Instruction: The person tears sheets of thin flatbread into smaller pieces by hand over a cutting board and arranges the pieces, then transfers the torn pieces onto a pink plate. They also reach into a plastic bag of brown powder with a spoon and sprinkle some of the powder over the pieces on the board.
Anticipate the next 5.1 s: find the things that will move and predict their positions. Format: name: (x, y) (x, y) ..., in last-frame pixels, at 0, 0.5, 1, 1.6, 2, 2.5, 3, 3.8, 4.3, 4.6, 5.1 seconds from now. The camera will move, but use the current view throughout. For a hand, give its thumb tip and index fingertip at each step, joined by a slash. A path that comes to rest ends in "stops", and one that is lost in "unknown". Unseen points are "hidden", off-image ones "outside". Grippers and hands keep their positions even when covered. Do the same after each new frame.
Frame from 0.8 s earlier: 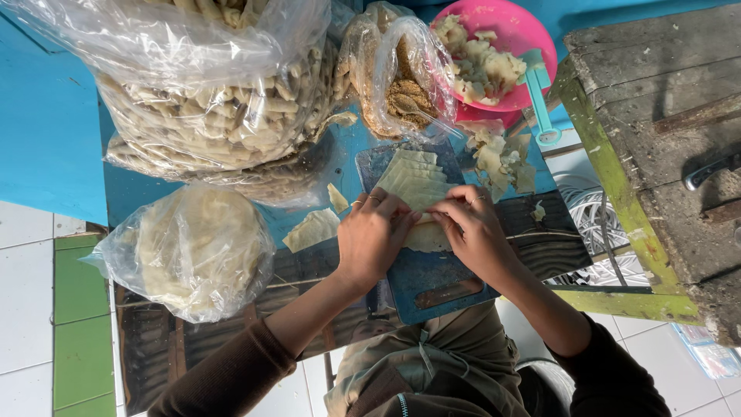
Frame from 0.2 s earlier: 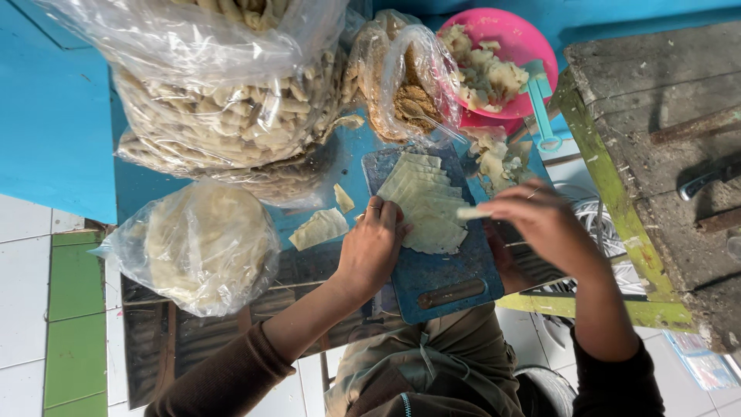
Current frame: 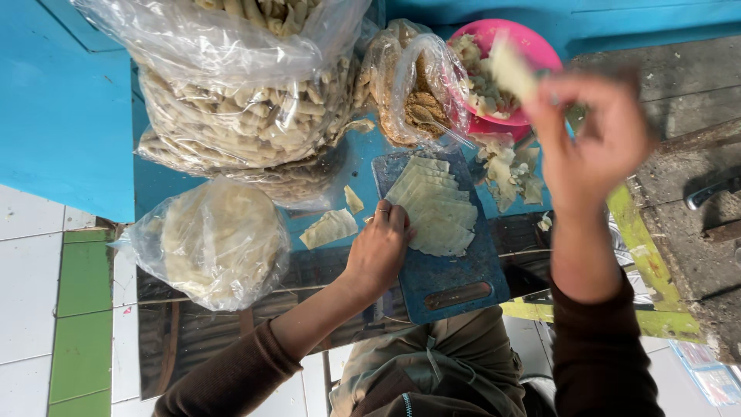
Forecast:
clear plastic spoon: (438, 123) (437, 119) (436, 116) (439, 119) (453, 181) (459, 240) (445, 118) (428, 100) stops
left hand: (413, 231)/(400, 221) (423, 237)/(416, 223) (418, 243)/(418, 224) (420, 242)/(418, 220) (427, 246)/(418, 216) (426, 248)/(418, 216) (419, 249)/(422, 218) (408, 256)/(424, 245) (425, 239)/(425, 232) (415, 244)/(427, 232) (407, 241)/(396, 216)
right hand: (529, 100)/(548, 91) (426, 94)/(431, 89) (456, 129)/(453, 118) (459, 125)/(451, 121) (491, 191)/(477, 186) (492, 254)/(482, 239) (478, 143)/(473, 124) (454, 246)/(467, 237) (443, 243)/(440, 231) (446, 235)/(449, 226) (452, 237)/(448, 227)

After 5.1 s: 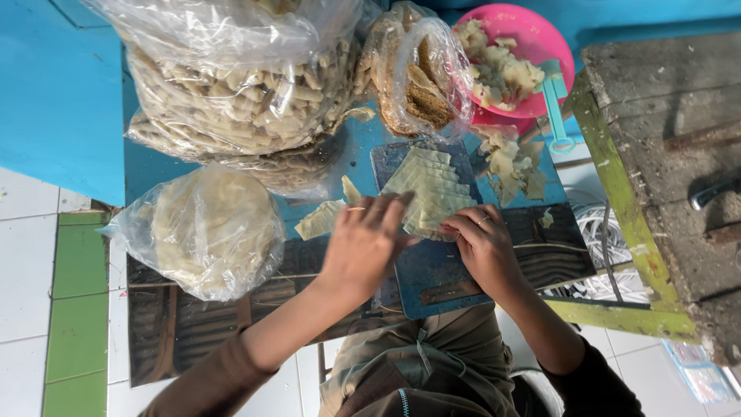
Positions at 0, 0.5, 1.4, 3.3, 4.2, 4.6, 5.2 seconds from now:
clear plastic spoon: (431, 88) (431, 88) (431, 88) (431, 88) (443, 94) (437, 103) (461, 162)
left hand: (405, 234)/(394, 208) (266, 229)/(250, 186) (419, 223)/(415, 219) (417, 221)/(420, 212) (420, 232)/(416, 213) (421, 230)/(422, 210) (424, 227)/(417, 200)
right hand: (451, 230)/(447, 221) (451, 229)/(449, 221) (437, 224)/(449, 215) outside (464, 107)/(460, 96) (453, 110)/(445, 102) (494, 174)/(485, 163)

